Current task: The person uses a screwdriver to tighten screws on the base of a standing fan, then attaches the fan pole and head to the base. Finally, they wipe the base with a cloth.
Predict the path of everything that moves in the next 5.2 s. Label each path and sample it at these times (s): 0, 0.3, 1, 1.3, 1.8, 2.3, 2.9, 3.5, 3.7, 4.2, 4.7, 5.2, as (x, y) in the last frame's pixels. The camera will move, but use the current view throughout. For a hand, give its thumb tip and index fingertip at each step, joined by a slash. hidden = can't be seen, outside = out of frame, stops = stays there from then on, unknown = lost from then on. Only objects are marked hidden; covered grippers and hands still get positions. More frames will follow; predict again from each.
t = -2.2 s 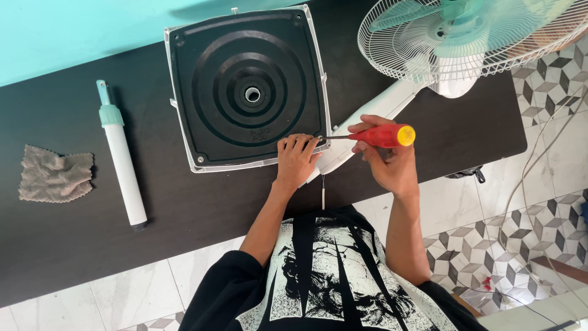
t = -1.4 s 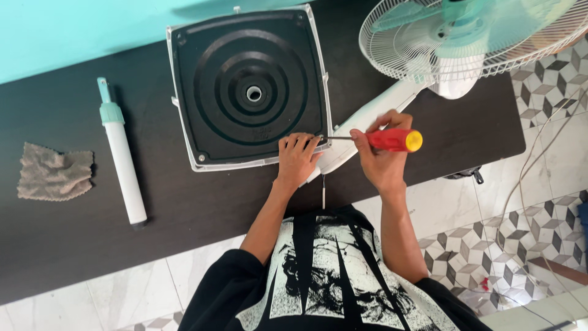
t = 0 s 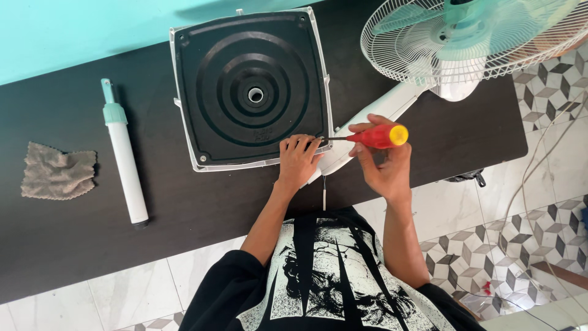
right hand: (357, 143)/(369, 118) (342, 134)/(367, 131) (345, 131)/(364, 120) (347, 138)/(369, 127) (356, 142)/(362, 123) (356, 143)/(362, 130) (346, 136)/(358, 115) (338, 132)/(354, 129) (352, 140)/(357, 117) (356, 136)/(356, 129) (348, 134)/(359, 128) (349, 139)/(364, 134)

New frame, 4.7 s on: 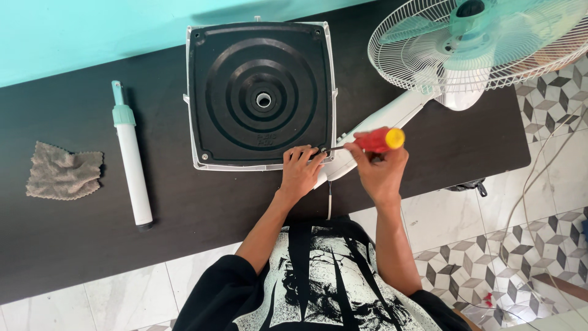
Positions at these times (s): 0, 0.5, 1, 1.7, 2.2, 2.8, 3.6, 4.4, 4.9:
red screwdriver with yellow cap: (371, 142) (372, 148) (373, 161) (373, 147) (361, 149) (361, 145) (368, 147) (272, 131) (256, 135)
small silver screw: (324, 151) (324, 150) (325, 150) (325, 149) (324, 150) (325, 150) (304, 154) stops
left hand: (322, 165)/(325, 154) (322, 165)/(322, 149) (323, 165)/(323, 152) (323, 165)/(323, 156) (322, 165)/(322, 157) (323, 165)/(323, 155) (299, 169)/(307, 161) (186, 161)/(183, 160) (131, 137)/(130, 133)
right hand: (348, 144)/(359, 138) (349, 149)/(365, 144) (353, 164)/(371, 152) (349, 143)/(364, 144) (351, 156)/(348, 143) (343, 142)/(359, 141) (341, 141)/(362, 138) (252, 135)/(265, 128) (240, 137)/(250, 134)

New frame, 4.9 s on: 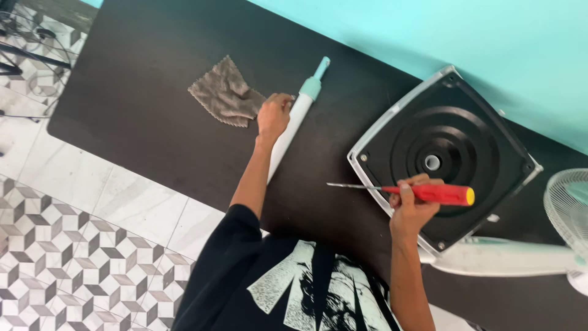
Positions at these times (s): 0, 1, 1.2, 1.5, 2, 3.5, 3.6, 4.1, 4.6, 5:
red screwdriver with yellow cap: (421, 192) (497, 221) (502, 221) (488, 206) (476, 211) (585, 309) outside outside outside outside
square black fan base with white rim: (435, 161) (435, 161) (435, 161) (437, 145) (432, 152) (405, 146) stops
small silver screw: hidden (302, 103) (339, 135) (384, 171) (373, 157) (463, 227) (461, 230) (470, 225) stops
left hand: (289, 103)/(291, 99) (301, 105)/(301, 102) (340, 138)/(338, 134) (384, 174)/(384, 169) (372, 158)/(371, 155) (459, 228)/(466, 229) (457, 231)/(463, 232) (464, 223)/(471, 224) (464, 226)/(466, 228) (465, 228)/(467, 226)
right hand: (403, 182)/(416, 188) (515, 203)/(496, 214) (508, 197)/(502, 202) (490, 180)/(491, 190) (468, 192)/(471, 204) outside outside outside outside outside

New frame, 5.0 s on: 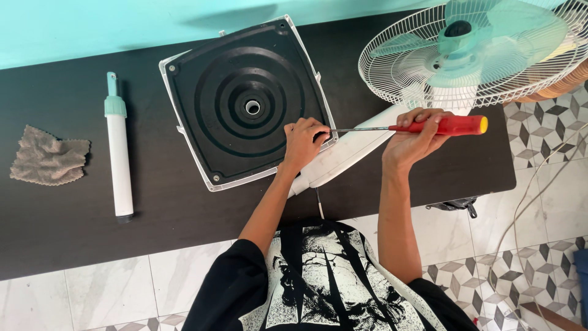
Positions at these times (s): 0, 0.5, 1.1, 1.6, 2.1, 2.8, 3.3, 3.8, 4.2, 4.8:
red screwdriver with yellow cap: (423, 127) (418, 130) (415, 131) (414, 130) (415, 132) (379, 111) (370, 106) (396, 126) (384, 125) (383, 122)
right hand: (438, 114)/(435, 115) (429, 118)/(431, 117) (423, 120)/(428, 119) (423, 120)/(426, 118) (422, 122)/(426, 121) (374, 115)/(386, 97) (361, 108)/(376, 82) (377, 117)/(405, 102) (372, 131)/(390, 119) (371, 131)/(388, 112)

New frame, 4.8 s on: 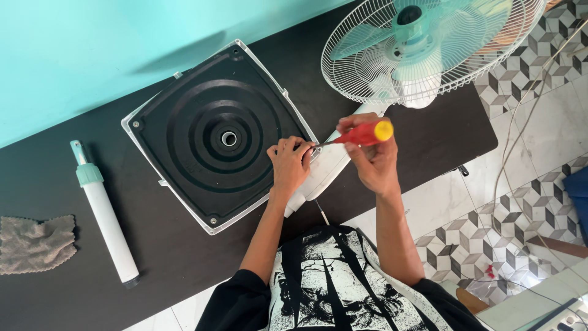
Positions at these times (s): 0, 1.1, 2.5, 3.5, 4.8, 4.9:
red screwdriver with yellow cap: (356, 135) (359, 140) (349, 130) (340, 134) (343, 127) (347, 124)
small silver screw: (313, 147) (314, 151) (312, 152) (311, 153) (310, 166) (310, 168)
left hand: (311, 151)/(313, 146) (312, 153)/(311, 149) (311, 154)/(312, 148) (312, 154)/(312, 147) (317, 165)/(313, 150) (317, 168)/(313, 152)
right hand: (347, 145)/(359, 125) (329, 136)/(348, 114) (343, 137)/(347, 109) (337, 141)/(335, 104) (348, 135)/(353, 102) (352, 130)/(351, 98)

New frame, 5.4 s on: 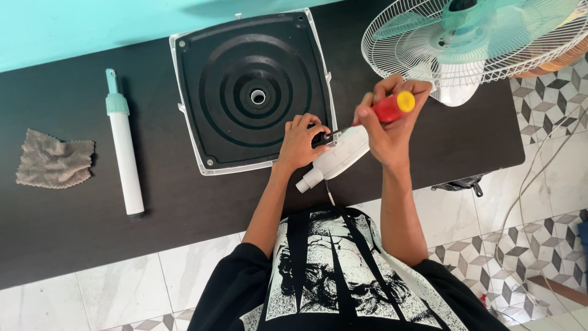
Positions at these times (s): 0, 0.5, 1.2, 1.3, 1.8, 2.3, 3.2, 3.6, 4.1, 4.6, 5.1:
red screwdriver with yellow cap: (379, 113) (367, 129) (342, 141) (342, 144) (347, 149) (345, 148) (341, 149) (336, 144) (336, 138) (341, 154) (271, 143)
small silver screw: (326, 136) (315, 151) (304, 159) (302, 158) (300, 150) (298, 150) (300, 152) (300, 155) (299, 154) (293, 152) (256, 165)
left hand: (327, 152)/(328, 136) (314, 164)/(316, 151) (306, 170)/(309, 158) (306, 170)/(309, 157) (302, 172)/(305, 150) (292, 156)/(305, 149) (294, 157)/(305, 150) (293, 158)/(305, 151) (291, 157)/(305, 151) (291, 157)/(305, 151) (260, 162)/(262, 155)
right hand: (360, 103)/(397, 90) (347, 120)/(379, 109) (339, 146)/(352, 127) (335, 151)/(360, 132) (353, 154)/(365, 125) (338, 152)/(362, 131) (328, 144)/(342, 128) (320, 143)/(334, 118) (315, 140)/(336, 127) (322, 128)/(357, 145) (263, 120)/(280, 120)

